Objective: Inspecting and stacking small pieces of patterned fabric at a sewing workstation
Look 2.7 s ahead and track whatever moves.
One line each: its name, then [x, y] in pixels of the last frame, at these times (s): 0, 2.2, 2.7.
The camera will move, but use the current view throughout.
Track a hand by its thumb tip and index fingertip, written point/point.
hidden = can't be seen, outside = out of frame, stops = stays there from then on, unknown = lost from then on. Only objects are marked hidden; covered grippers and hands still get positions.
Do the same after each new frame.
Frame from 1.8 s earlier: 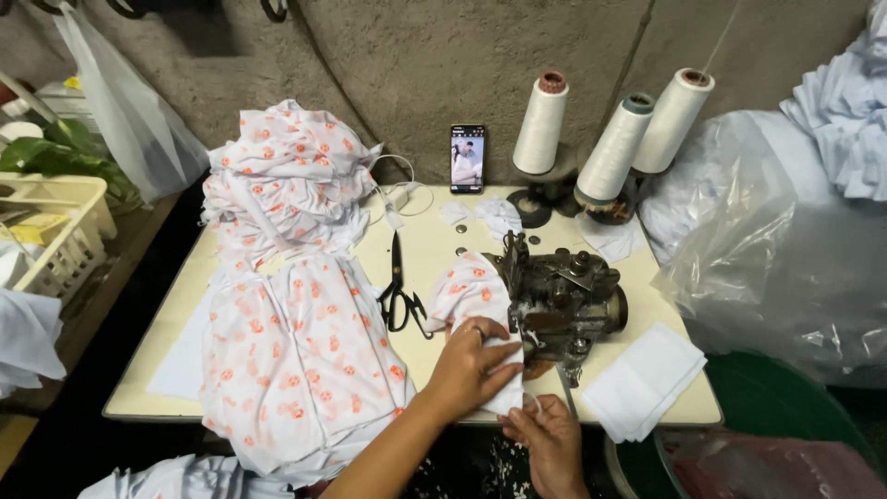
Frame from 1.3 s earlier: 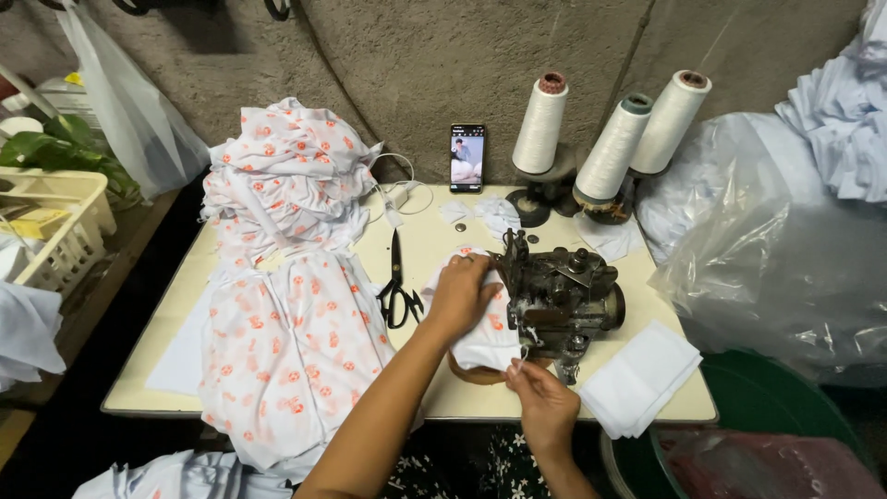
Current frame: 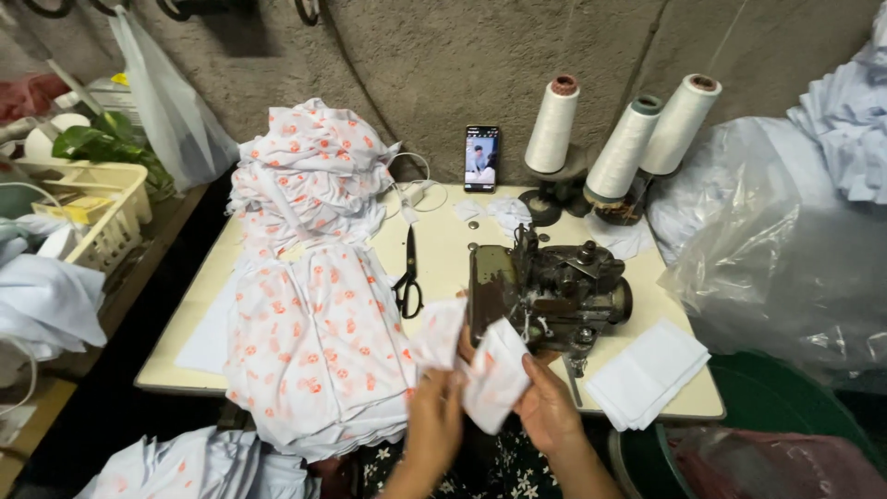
white fabric piece with orange print: [478, 363] outside [258, 259]
left hand: [461, 378]/[461, 386] outside [157, 244]/[157, 236]
right hand: [528, 360]/[512, 351] outside/[420, 445] [339, 236]/[342, 182]

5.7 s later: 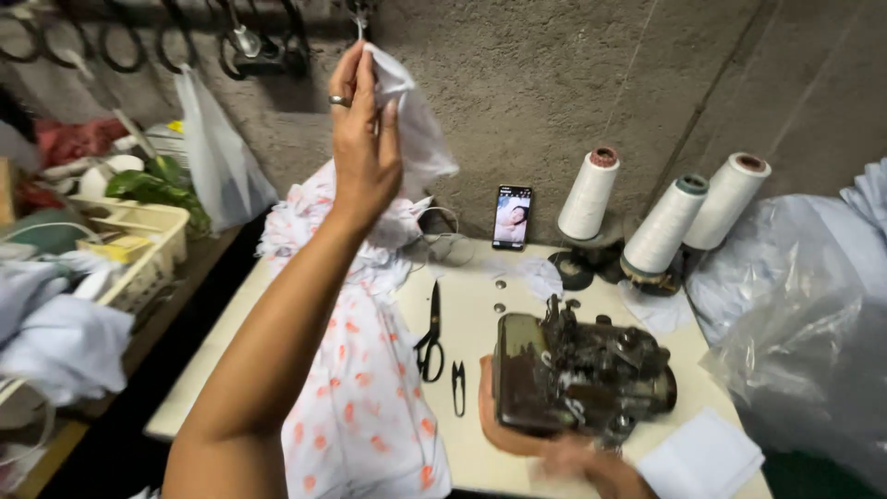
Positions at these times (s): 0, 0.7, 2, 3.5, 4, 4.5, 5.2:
white fabric piece with orange print: hidden outside outside outside outside [493, 478] outside
left hand: [387, 102]/[365, 49] [413, 358]/[394, 318] outside [493, 481]/[492, 459] [452, 428]/[455, 423] [523, 373]/[531, 369] [549, 427]/[557, 394]
right hand: [561, 478]/[544, 446] outside outside outside outside outside outside

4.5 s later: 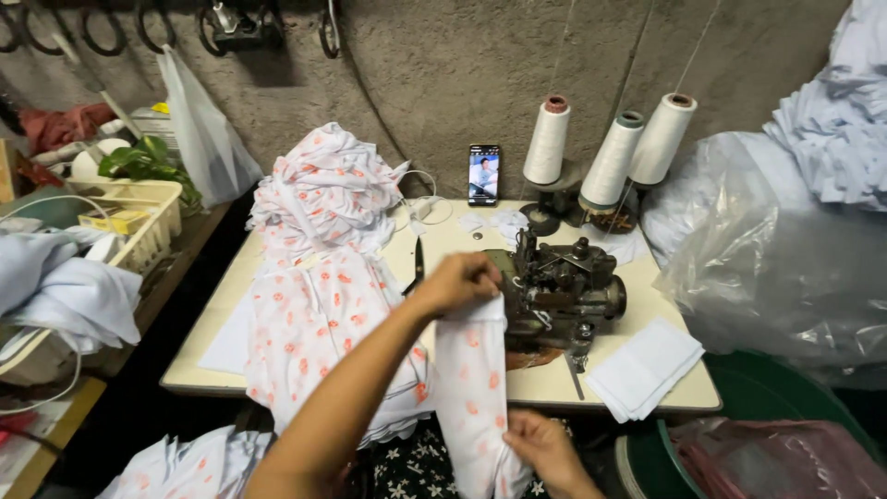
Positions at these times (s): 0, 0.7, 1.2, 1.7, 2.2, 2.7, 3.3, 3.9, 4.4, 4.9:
white fabric piece with orange print: [474, 388] [509, 411] [508, 398] [502, 378] [507, 372] [502, 349] [507, 356] [504, 335] [503, 349] [512, 346]
left hand: [491, 291]/[497, 287] [520, 342]/[524, 314] [526, 332]/[524, 316] [528, 334]/[531, 317] [528, 340]/[530, 322] [528, 326]/[502, 274] [457, 378]/[454, 347] [557, 460]/[542, 418] [498, 405]/[496, 409] [583, 450]/[585, 438]
right hand: [502, 436]/[505, 427] [532, 474]/[526, 461] [525, 445]/[524, 444] [524, 409]/[523, 412] [525, 375]/[520, 377] [527, 374]/[519, 367] [577, 425]/[576, 406] [549, 445]/[554, 448] [549, 435]/[539, 424] [592, 454]/[594, 438]

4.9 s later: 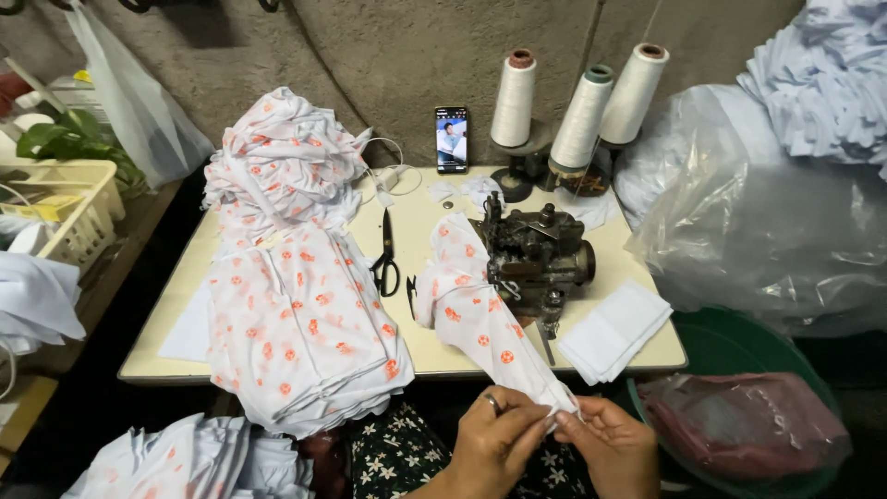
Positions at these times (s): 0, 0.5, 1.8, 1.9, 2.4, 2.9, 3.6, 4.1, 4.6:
white fabric piece with orange print: [478, 316] [476, 315] [475, 316] [476, 315] [465, 299] [457, 270] [463, 273] [452, 257] [423, 327]
left hand: [546, 419]/[547, 407] [544, 447]/[510, 448] [497, 303]/[494, 285] [496, 304]/[494, 286] [496, 306]/[497, 285] [495, 301]/[496, 287] [469, 218]/[462, 222] [430, 196]/[437, 205] [415, 294]/[406, 279]
right hand: [560, 417]/[563, 401] [559, 416]/[561, 411] [528, 425]/[526, 419] [515, 418]/[514, 411] [491, 391]/[486, 381] [490, 361]/[491, 358] [492, 316]/[492, 303] [491, 307]/[489, 285] [494, 327]/[482, 321]

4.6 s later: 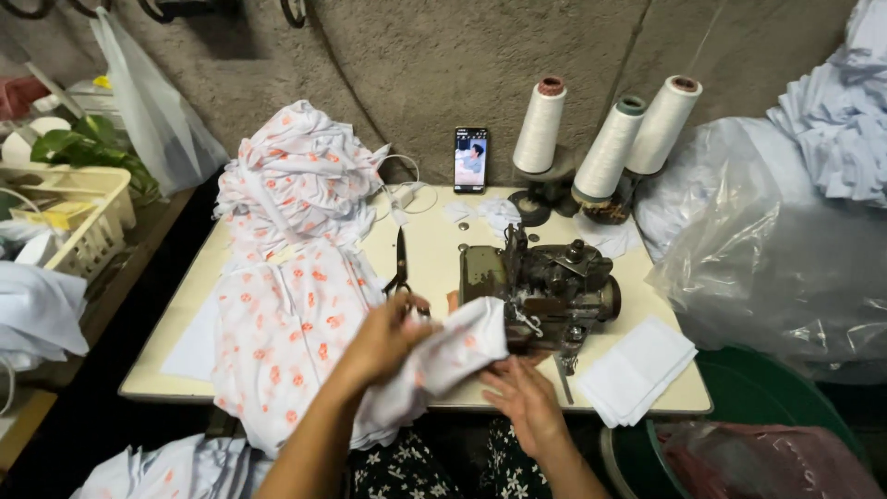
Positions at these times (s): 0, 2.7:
white fabric piece with orange print: [441, 360] [370, 479]
left hand: [436, 327]/[426, 310] outside/[315, 452]
right hand: [515, 363]/[500, 354] [455, 463]/[432, 438]

